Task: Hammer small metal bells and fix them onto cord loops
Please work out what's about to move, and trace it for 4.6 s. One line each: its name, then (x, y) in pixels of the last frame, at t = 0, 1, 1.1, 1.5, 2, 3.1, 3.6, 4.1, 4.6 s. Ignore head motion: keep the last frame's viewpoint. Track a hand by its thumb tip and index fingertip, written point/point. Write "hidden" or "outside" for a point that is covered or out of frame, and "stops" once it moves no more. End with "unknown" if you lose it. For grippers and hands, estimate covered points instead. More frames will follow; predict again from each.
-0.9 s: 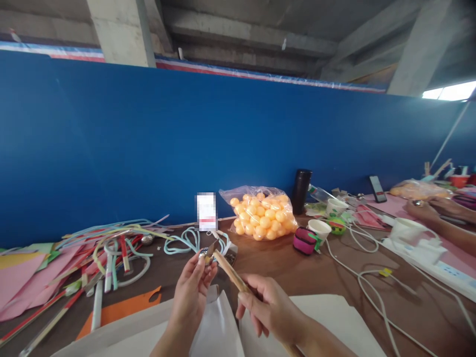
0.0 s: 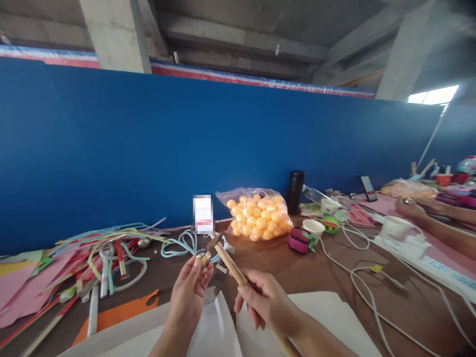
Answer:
small wooden-handled hammer: (239, 278) (235, 282) (236, 279) (235, 283) (255, 259) (269, 297) (255, 264) stops
right hand: (240, 287)/(230, 277) (237, 291)/(228, 281) (238, 290)/(228, 280) (237, 290)/(228, 281) (253, 263)/(248, 262) (243, 263)/(240, 262) (226, 259)/(227, 259) stops

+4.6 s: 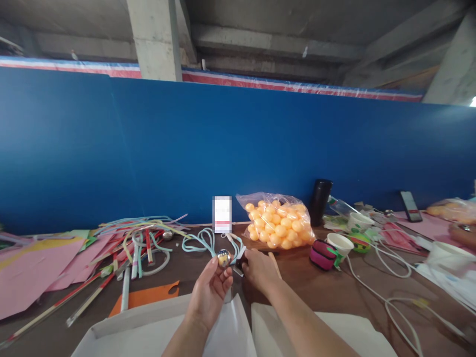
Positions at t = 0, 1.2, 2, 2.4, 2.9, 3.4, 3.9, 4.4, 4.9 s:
small yellow ball with metal studs: (224, 258) (224, 258) (225, 259) (224, 258) (224, 259) (191, 254) (197, 253) (204, 253) (206, 254)
left hand: (218, 261)/(223, 259) (219, 260)/(224, 258) (219, 261)/(225, 258) (219, 261)/(224, 258) (219, 261)/(224, 259) (191, 255)/(188, 252) (195, 253)/(192, 250) (199, 254)/(205, 251) (202, 256)/(207, 252)
right hand: (246, 262)/(245, 262) (244, 260)/(243, 260) (251, 250)/(249, 248) (252, 249)/(250, 247) (251, 245)/(248, 245) (235, 256)/(231, 256) (217, 278)/(214, 273) (214, 272)/(214, 271) (226, 256)/(223, 255)

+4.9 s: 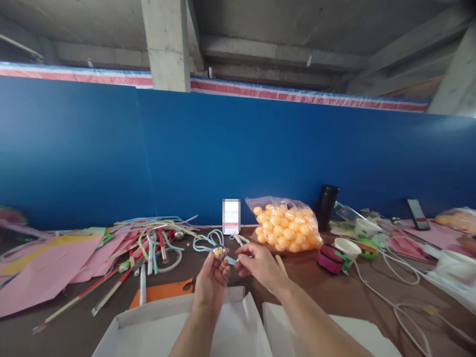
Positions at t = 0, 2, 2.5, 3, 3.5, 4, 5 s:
small yellow ball with metal studs: (219, 253) (213, 252) (232, 257) (237, 261) (241, 263) (247, 265) (248, 265)
left hand: (216, 255)/(221, 251) (211, 254)/(208, 250) (228, 258)/(234, 257) (233, 261)/(238, 260) (237, 262)/(243, 262) (242, 265)/(246, 258) (242, 265)/(245, 257)
right hand: (238, 256)/(235, 255) (228, 282)/(227, 276) (253, 262)/(253, 262) (262, 260)/(261, 264) (257, 264)/(253, 264) (257, 265)/(254, 264) (257, 265)/(256, 267)

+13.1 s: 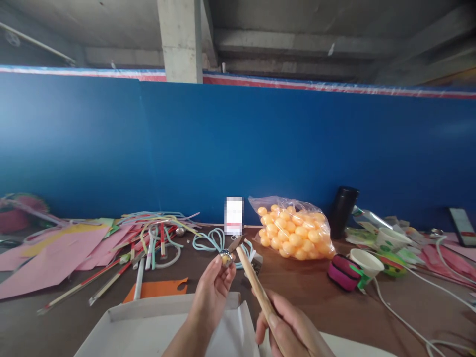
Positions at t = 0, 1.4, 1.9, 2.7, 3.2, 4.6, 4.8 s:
right hand: (266, 306)/(252, 303) (267, 308)/(254, 303) (262, 316)/(253, 320) (262, 313)/(250, 310) (262, 316)/(249, 304) (270, 306)/(256, 287) (268, 312)/(253, 290)

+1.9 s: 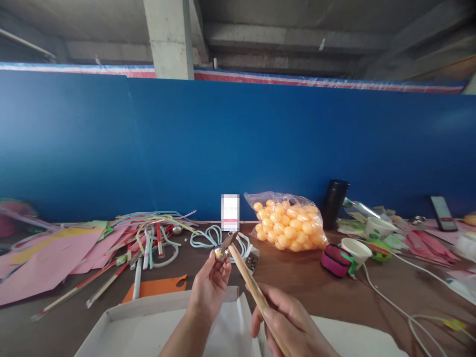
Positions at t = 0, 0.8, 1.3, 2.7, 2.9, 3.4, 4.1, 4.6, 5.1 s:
small wooden-handled hammer: (252, 286) (251, 287) (250, 287) (262, 285) (257, 285) (247, 291) stops
right hand: (259, 304)/(250, 309) (259, 302)/(247, 300) (258, 304)/(246, 294) (266, 295)/(253, 279) (265, 300)/(250, 282) (256, 312)/(242, 293) (254, 311)/(241, 296) (255, 305)/(243, 292) (253, 305)/(242, 290)

